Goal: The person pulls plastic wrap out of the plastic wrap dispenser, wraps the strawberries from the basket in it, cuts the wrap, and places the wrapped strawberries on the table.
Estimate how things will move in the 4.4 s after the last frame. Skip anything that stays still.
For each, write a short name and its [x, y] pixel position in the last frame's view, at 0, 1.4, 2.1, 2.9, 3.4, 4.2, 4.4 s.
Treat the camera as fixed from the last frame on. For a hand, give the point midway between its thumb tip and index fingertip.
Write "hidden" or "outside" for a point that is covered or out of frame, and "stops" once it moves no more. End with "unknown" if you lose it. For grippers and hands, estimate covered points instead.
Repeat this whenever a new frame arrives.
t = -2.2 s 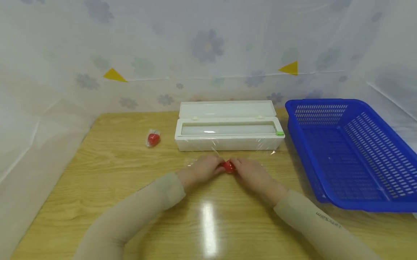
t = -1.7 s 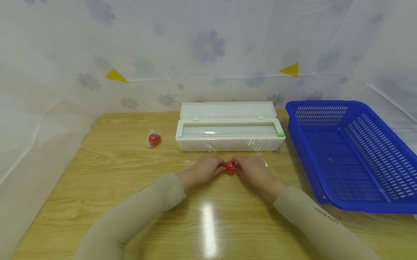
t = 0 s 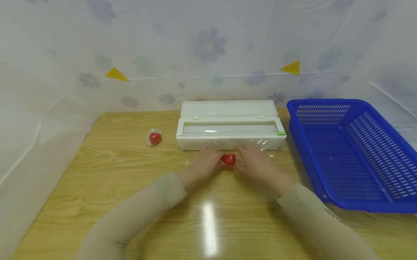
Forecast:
red strawberry: [229, 160] [228, 149] stops
left hand: [228, 160] [220, 149] [219, 149] [218, 151] stops
right hand: [234, 159] [235, 148] [242, 149] [249, 154] [246, 155] [244, 155] [247, 153]

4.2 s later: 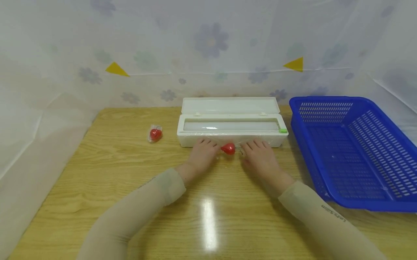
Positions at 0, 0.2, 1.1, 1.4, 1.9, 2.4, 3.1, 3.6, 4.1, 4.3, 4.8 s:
clear plastic wrap sheet: [231, 145] [231, 145] [231, 147] [232, 147] [231, 145] [231, 146] [233, 147] [238, 148] [213, 150] [213, 150] [207, 150]
left hand: [220, 151] [220, 152] [217, 153] [219, 153] [218, 150] [217, 144] [233, 128] [262, 125] [284, 133] [281, 133] [274, 131]
right hand: [245, 153] [248, 151] [272, 145] [276, 146] stops

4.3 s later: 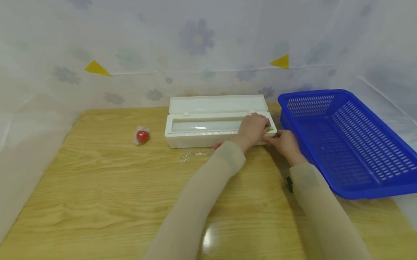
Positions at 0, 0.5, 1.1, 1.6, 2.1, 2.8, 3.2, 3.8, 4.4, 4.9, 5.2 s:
red strawberry: [218, 147] [218, 147] [218, 147] [218, 147] [218, 147] [218, 147] [223, 149] [224, 152] [226, 151] [224, 150] [222, 145]
clear plastic wrap sheet: [207, 149] [202, 150] [224, 145] [222, 147] [222, 146] [223, 146] [224, 148] [226, 152] [226, 152] [226, 151] [224, 148]
green cutter slider: [271, 129] [267, 128] [220, 131] [175, 132] stops
left hand: [271, 129] [265, 127] [220, 130] [176, 132] [183, 131] [203, 136] [207, 152] [216, 149] [223, 150] [219, 148] [216, 144]
right hand: [270, 141] [269, 140] [269, 141] [269, 140] [270, 135] [267, 142] [267, 143] [256, 149] [234, 154] stops

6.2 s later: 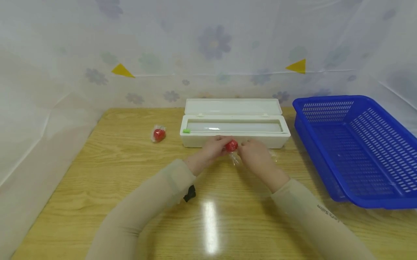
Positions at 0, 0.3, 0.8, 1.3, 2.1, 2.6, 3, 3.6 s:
red strawberry: [231, 146] [232, 143] [231, 137] [237, 137] [236, 141] [236, 140] [213, 129] hidden
clear plastic wrap sheet: [233, 151] [235, 148] [235, 141] [241, 137] [237, 140] [236, 139] [213, 126] hidden
left hand: [235, 139] [234, 135] [231, 130] [238, 133] [240, 138] [237, 134] [210, 122] unknown
right hand: [243, 154] [239, 150] [245, 149] [249, 137] [244, 136] [243, 134] [238, 132] unknown

